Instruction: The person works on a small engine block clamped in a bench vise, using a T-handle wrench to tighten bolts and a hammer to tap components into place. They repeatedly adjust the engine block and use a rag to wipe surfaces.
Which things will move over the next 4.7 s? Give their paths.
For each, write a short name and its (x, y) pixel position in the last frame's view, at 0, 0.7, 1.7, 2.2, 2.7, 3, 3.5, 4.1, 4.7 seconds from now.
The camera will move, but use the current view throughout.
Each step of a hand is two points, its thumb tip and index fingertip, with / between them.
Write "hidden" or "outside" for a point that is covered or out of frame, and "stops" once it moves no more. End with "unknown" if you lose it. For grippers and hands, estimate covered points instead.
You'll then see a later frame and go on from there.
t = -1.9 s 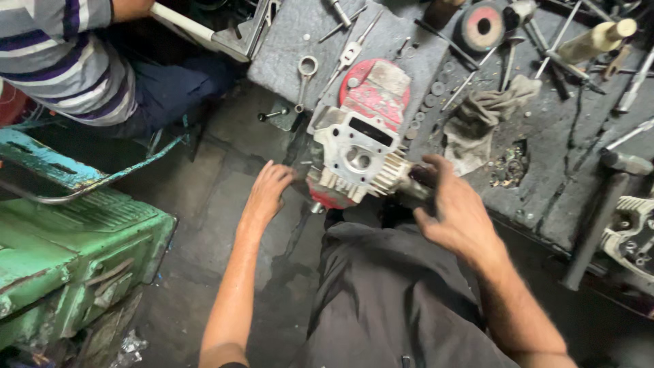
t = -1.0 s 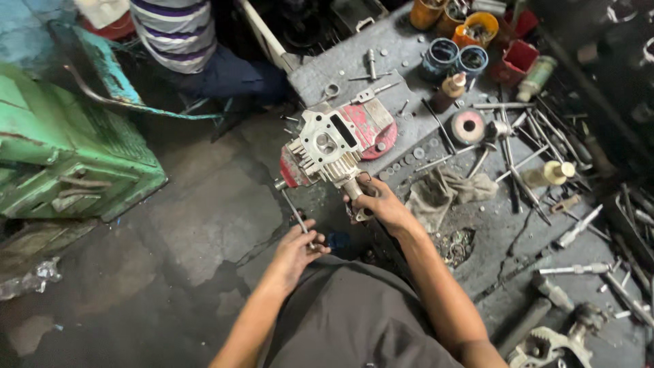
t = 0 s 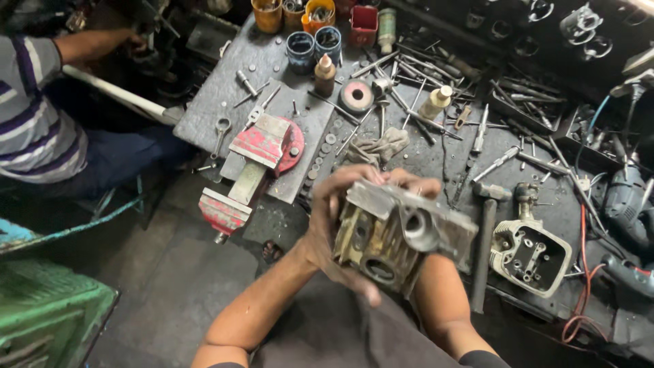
finned aluminium engine cylinder head: (393, 237) (462, 75) (482, 67) (461, 73) (480, 74) (468, 73) (455, 70) (451, 71) (444, 85)
left hand: (377, 301)/(349, 171) (424, 188)/(389, 2) (422, 149)/outside (408, 147)/outside (415, 145)/outside (398, 139)/outside (403, 147)/outside (400, 137)/outside (389, 142)/outside
right hand: (393, 185)/(369, 169) (460, 151)/(425, 61) (427, 141)/(449, 63) (427, 148)/(433, 81) (406, 147)/(434, 70) (413, 157)/(474, 68) (402, 144)/(405, 94) (390, 138)/(388, 109) (382, 145)/(381, 128)

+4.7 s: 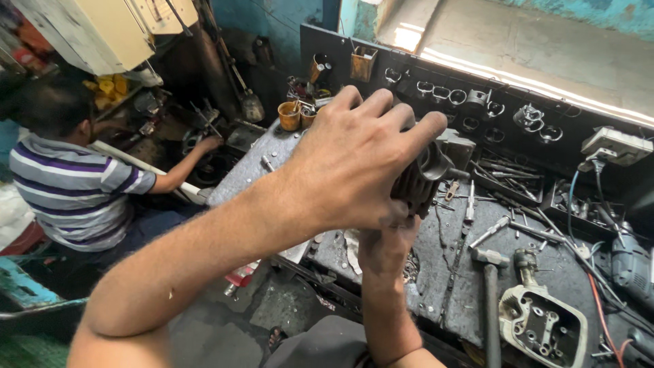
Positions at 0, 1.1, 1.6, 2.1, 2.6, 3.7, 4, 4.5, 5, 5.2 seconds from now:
finned aluminium engine cylinder head: (427, 172) (427, 179) (433, 176) (439, 192) (449, 208) (250, 225) (263, 224) (262, 229) (258, 218) (256, 224)
steel vise handle: hidden hidden hidden hidden hidden hidden hidden (210, 237) (246, 303) (241, 299)
left hand: (391, 209)/(437, 114) (373, 203)/(443, 121) (381, 209)/(456, 122) (363, 232)/(441, 181) (370, 248)/(421, 230) (197, 222)/(206, 185) (221, 216)/(231, 185) (191, 238)/(194, 232) (229, 296)/(252, 299) (227, 287)/(244, 288)
right hand: (384, 216)/(383, 203) (378, 219)/(390, 188) (386, 220)/(392, 185) (391, 195)/(400, 166) (378, 200)/(382, 174) (348, 234)/(348, 200) (315, 228)/(307, 242) (307, 248)/(298, 242) (297, 243)/(285, 238) (299, 248)/(288, 243)

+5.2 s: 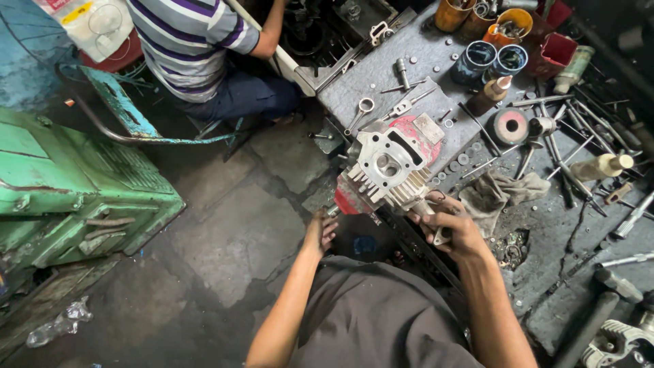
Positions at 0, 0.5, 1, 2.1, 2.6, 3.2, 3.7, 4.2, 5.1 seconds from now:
steel vise handle: (330, 215) (308, 184) hidden (348, 240) (351, 242) (324, 212) (303, 189) stops
left hand: (323, 200)/(334, 204) (276, 146)/(293, 149) (364, 237)/(349, 243) (377, 289)/(386, 281) (380, 285)/(378, 274) (323, 176)/(321, 163) (355, 171)/(353, 146) (351, 175)/(353, 142) (351, 170)/(349, 146)
right hand: (430, 220)/(414, 203) (425, 222)/(412, 202) (420, 226)/(410, 205) (423, 227)/(412, 209) (419, 222)/(411, 206) (427, 216)/(434, 194) (414, 209)/(413, 197) (366, 183)/(371, 170) (465, 141)/(472, 131)

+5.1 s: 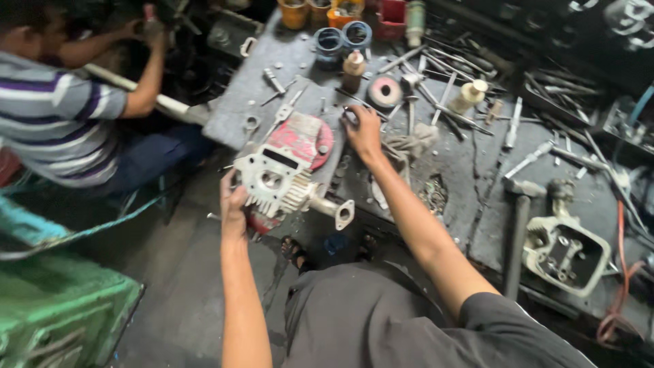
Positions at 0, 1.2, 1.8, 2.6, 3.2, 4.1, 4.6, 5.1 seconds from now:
steel T-handle wrench: (450, 114) (463, 116) (550, 151) (314, 193) (294, 176) (263, 182) (296, 206) (283, 176)
left hand: (244, 188)/(240, 167) (396, 225)/(396, 220) (349, 251)/(351, 250) (260, 257)/(263, 252) (229, 167)/(224, 154) (270, 198)/(269, 205) (272, 246)/(230, 232) (293, 118)/(311, 114)
right hand: (345, 119)/(347, 108) (446, 110)/(459, 109) (542, 136)/(535, 145) (322, 195)/(283, 176) (301, 184)/(288, 173) (272, 149)/(243, 130) (289, 179)/(269, 186) (278, 166)/(265, 170)

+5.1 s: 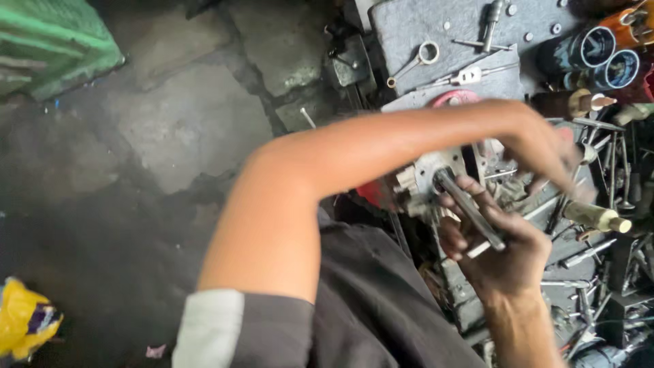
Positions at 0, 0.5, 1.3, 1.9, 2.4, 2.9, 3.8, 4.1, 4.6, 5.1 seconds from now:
steel T-handle wrench: (475, 217) (465, 234) (487, 221) (461, 230) (464, 219) (474, 218) (499, 220) (472, 215) (454, 247) (507, 258)
left hand: (578, 199)/(555, 175) (432, 288)/(422, 279) (581, 223)/(552, 203) (445, 295)/(422, 295) (459, 298)/(465, 235) (608, 213)/(542, 174) (559, 207)/(586, 125) (587, 224)/(564, 189) (437, 306)/(413, 308) (580, 264)/(628, 162)
right hand: (500, 220)/(469, 197) (521, 276)/(493, 243) (503, 231)/(476, 203) (494, 271)/(466, 237) (483, 260)/(484, 239) (533, 249)/(510, 217) (483, 229)/(462, 221) (511, 231)/(479, 206) (481, 261)/(453, 227) (469, 251)/(460, 248)

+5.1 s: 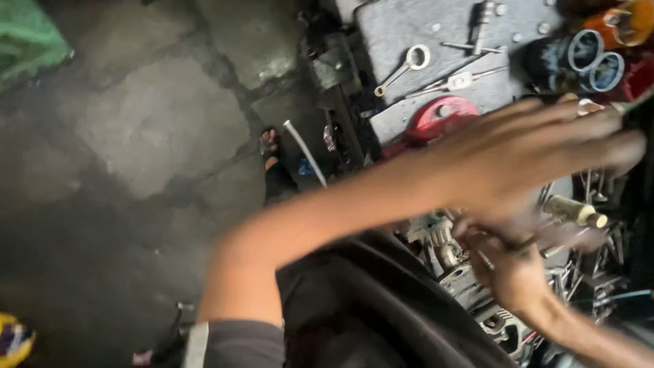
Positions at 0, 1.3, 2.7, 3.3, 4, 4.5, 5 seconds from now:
steel T-handle wrench: (506, 240) (560, 266) hidden (572, 257) stops
dirty grey rag: (522, 189) (522, 189) hidden (504, 216) (458, 268) (528, 257) (528, 257)
small engine valve: (528, 153) (528, 153) (528, 153) (528, 153) (528, 153) (520, 160) (521, 210)
left hand: (581, 244)/(636, 143) (319, 168)/(314, 160) (312, 136)/(312, 130) (319, 122)/(319, 115) (333, 119)/(332, 110) (376, 156)/(373, 142) (394, 154)/(387, 132)
right hand: (469, 233)/(460, 230) (560, 248)/(564, 245) unknown

